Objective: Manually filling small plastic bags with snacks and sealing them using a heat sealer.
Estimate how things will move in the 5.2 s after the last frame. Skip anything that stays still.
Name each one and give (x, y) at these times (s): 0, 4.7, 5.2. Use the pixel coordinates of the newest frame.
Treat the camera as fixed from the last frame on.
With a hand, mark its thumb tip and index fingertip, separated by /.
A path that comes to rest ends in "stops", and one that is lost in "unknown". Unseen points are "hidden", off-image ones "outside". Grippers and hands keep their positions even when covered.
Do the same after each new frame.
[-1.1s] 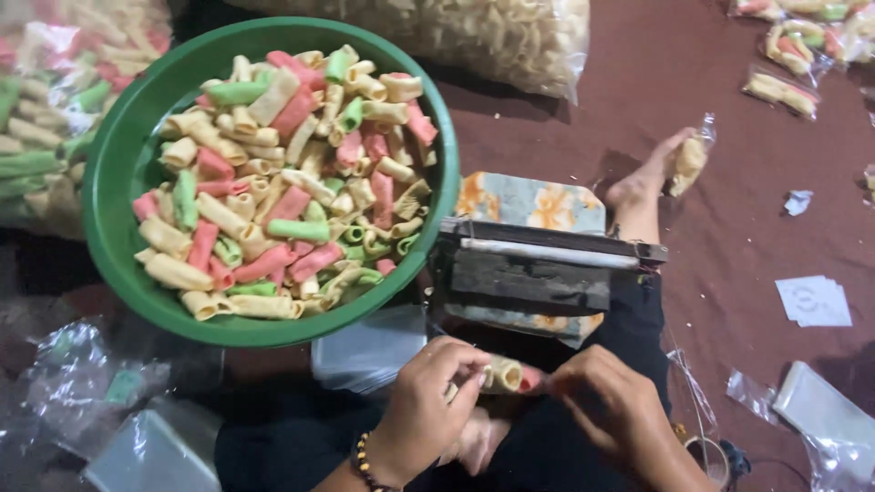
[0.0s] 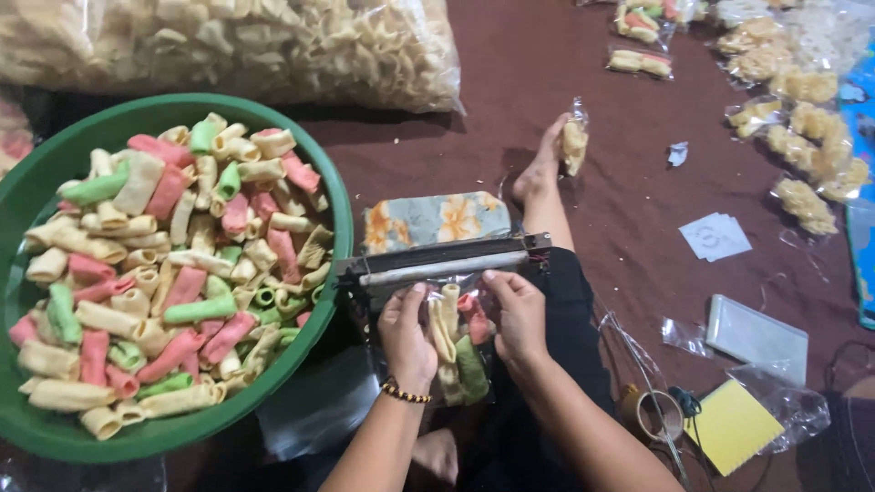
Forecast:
right hand: (487, 273)/(486, 275) (351, 390)/(356, 378) (422, 382)/(421, 376)

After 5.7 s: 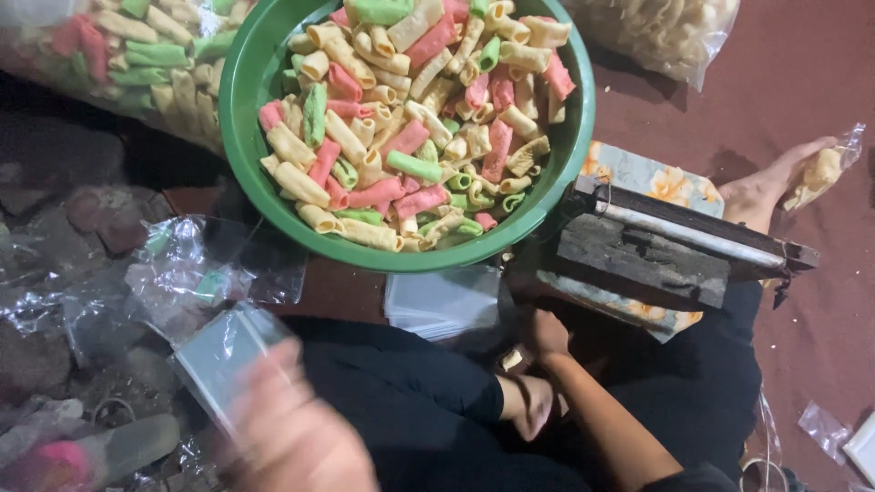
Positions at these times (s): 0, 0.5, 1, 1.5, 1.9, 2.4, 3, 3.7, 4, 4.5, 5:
small clear plastic bag: hidden (512, 327) (498, 338) (494, 335) (496, 341) (500, 316) (338, 409) (368, 378) (412, 379) (436, 340) (451, 338)
handful of green and cream snack rolls: hidden hidden hidden hidden hidden hidden (409, 160) (420, 147) (481, 178) (503, 337) (489, 326)
left hand: (410, 431)/(392, 382) (495, 347)/(509, 299) (483, 357)/(481, 318) (503, 333)/(471, 298) (487, 335)/(472, 282) (465, 406)/(469, 376) (323, 391)/(320, 374) (351, 381)/(366, 342) (383, 352)/(388, 343) (443, 341)/(444, 283) (456, 353)/(468, 300)
right hand: (528, 328)/(533, 328) (530, 334)/(540, 319) (502, 338)/(510, 335) (498, 361)/(498, 352) (505, 381)/(512, 341) (540, 299)/(539, 313) (415, 188)/(414, 108) (425, 168)/(415, 126) (459, 196)/(445, 170) (518, 379)/(500, 346) (526, 320)/(503, 273)

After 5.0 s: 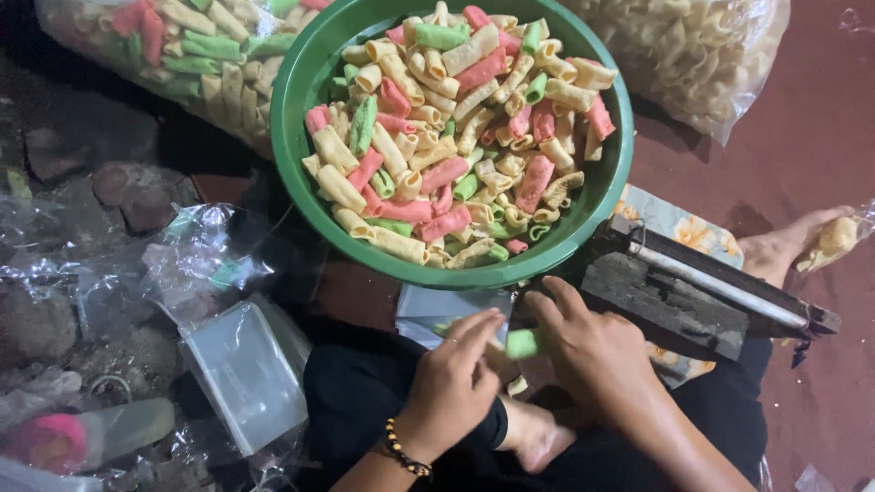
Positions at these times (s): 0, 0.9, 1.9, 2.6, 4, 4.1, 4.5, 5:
small clear plastic bag: (481, 353) (403, 331) (443, 349) (425, 408) (450, 362) (456, 369) (495, 420) (583, 411)
handful of cream snack rolls: hidden (366, 198) (446, 352) (414, 377) (445, 342) (453, 349) hidden hidden
small cream snack roll: hidden hidden hidden hidden (473, 284) (472, 317) hidden hidden
left hand: (484, 368)/(502, 318) (394, 350)/(399, 322) (458, 401)/(433, 298) (423, 413)/(439, 358) (458, 372)/(454, 305) (465, 381)/(464, 314) (495, 394)/(507, 352) (563, 382)/(579, 363)
right hand: (551, 343)/(535, 295) (349, 192)/(358, 174) (470, 384)/(472, 376) (548, 188)/(541, 168) (508, 295)/(471, 271) (518, 336)/(473, 312) (526, 402)/(524, 391) (651, 368)/(622, 363)

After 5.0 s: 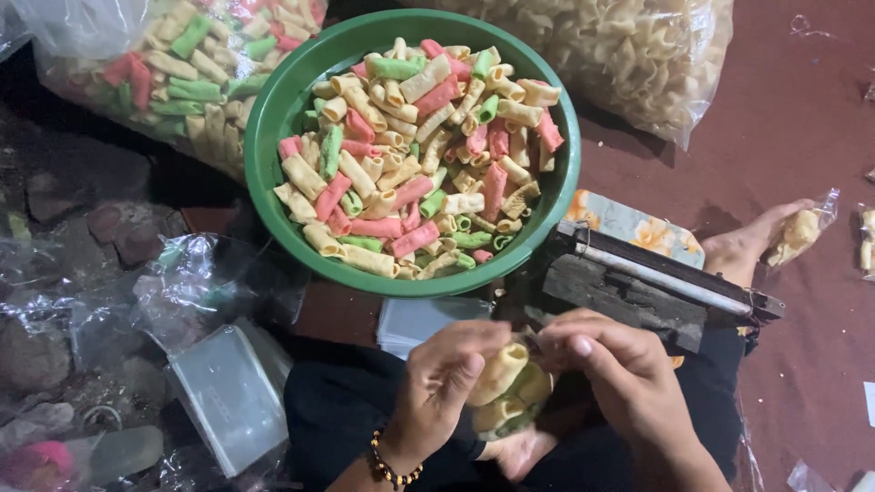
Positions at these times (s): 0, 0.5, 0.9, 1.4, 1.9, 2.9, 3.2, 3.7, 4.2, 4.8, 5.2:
small clear plastic bag: (509, 387) (603, 369) (637, 338) (628, 337) (623, 335) (636, 352) (791, 322) hidden hidden hidden hidden
small clear plastic bag: hidden hidden hidden hidden hidden hidden hidden (432, 325) (504, 355) (481, 353) (418, 326)
left hand: (482, 358)/(503, 342) (539, 361)/(537, 350) (572, 357)/(585, 345) (601, 273)/(600, 276) (594, 266)/(594, 268) (609, 367)/(590, 302) (569, 367)/(569, 328) (482, 344)/(467, 316) (484, 370)/(492, 329) (469, 412)/(465, 375) (404, 391)/(403, 369)
right hand: (573, 345)/(548, 342) (642, 391)/(646, 382) (651, 406)/(638, 380) (677, 296)/(673, 299) (675, 289)/(672, 293) (576, 428)/(569, 379) (778, 395)/(770, 344) (650, 377)/(636, 347) (533, 379)/(528, 375) (508, 325)/(492, 338) (452, 231)/(444, 201)

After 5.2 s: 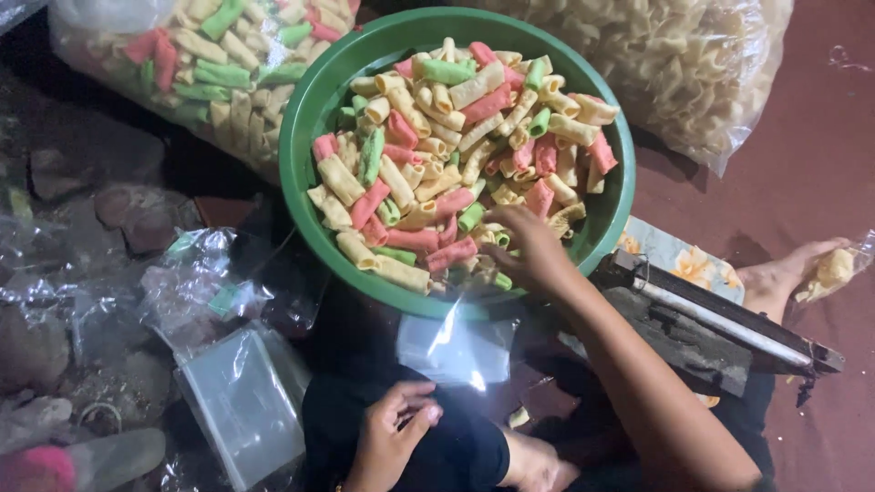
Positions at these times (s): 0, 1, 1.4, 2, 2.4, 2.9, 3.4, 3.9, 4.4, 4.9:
small clear plastic bag: (448, 348) (425, 422) (490, 401) (543, 409) (538, 419) (505, 388) (511, 437) (502, 455) (461, 396) (482, 407)
handful of green and cream snack rolls: (495, 239) (501, 219) (557, 396) (546, 393) (566, 399) (506, 375) (510, 440) (506, 478) (466, 401) (485, 414)
left hand: (433, 417)/(432, 394) (415, 420)/(415, 402) (477, 395)/(491, 382) (530, 435)/(546, 386) (524, 438)/(539, 389) (503, 410)/(509, 349) (502, 460)/(516, 424) outside/(500, 452) (459, 399)/(446, 330) (489, 426)/(484, 350)
right hand: (492, 254)/(486, 222) (497, 250)/(495, 202) (578, 441)/(548, 374) (550, 439)/(554, 363) (581, 405)/(588, 362) (536, 425)/(521, 392) (545, 417)/(538, 397) (510, 388)/(493, 376) (506, 242)/(517, 242) (532, 208)/(534, 181)

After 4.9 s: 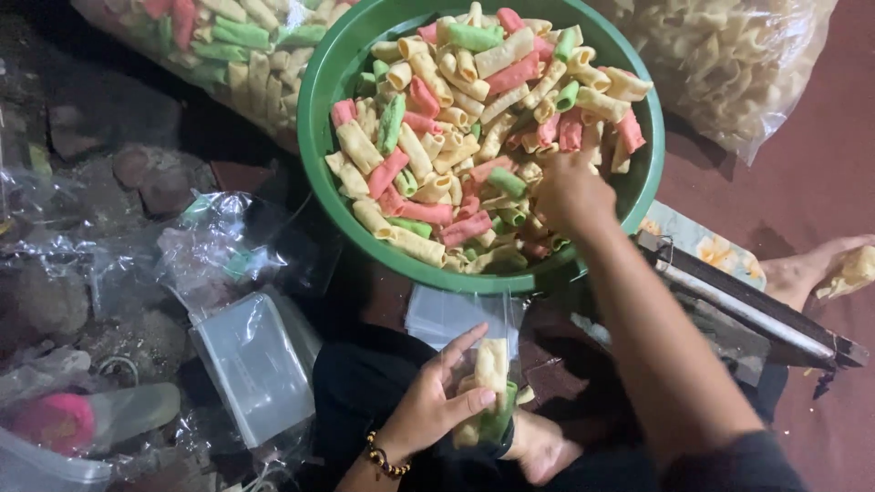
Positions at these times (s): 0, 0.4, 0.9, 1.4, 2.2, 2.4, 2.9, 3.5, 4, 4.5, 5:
small clear plastic bag: (485, 383) (479, 380) (490, 385) (484, 381) (555, 443) (565, 417) (655, 415) (675, 415) (679, 365) (664, 359) (714, 408)
pink snack roll: hidden hidden hidden (537, 257) (531, 410) (544, 401) (627, 415) (649, 408) (666, 348) (655, 338) (652, 364)
left hand: (492, 402)/(490, 326) (483, 397)/(478, 322) (493, 404)/(485, 328) (494, 401)/(490, 327) (543, 414)/(554, 372) (563, 433)/(561, 356) (636, 411)/(642, 397) (643, 390)/(663, 380) (678, 302)/(679, 303) (661, 288)/(660, 290) (720, 378)/(722, 374)
right hand: (549, 186)/(554, 157) (547, 187)/(556, 180) (548, 204)/(552, 183) (552, 247)/(570, 214) (554, 355)/(560, 352) (647, 357)/(645, 323) (696, 425)/(692, 416) (714, 446)/(719, 431) (759, 338)/(746, 334) (741, 320)/(736, 326) (735, 378)/(740, 371)

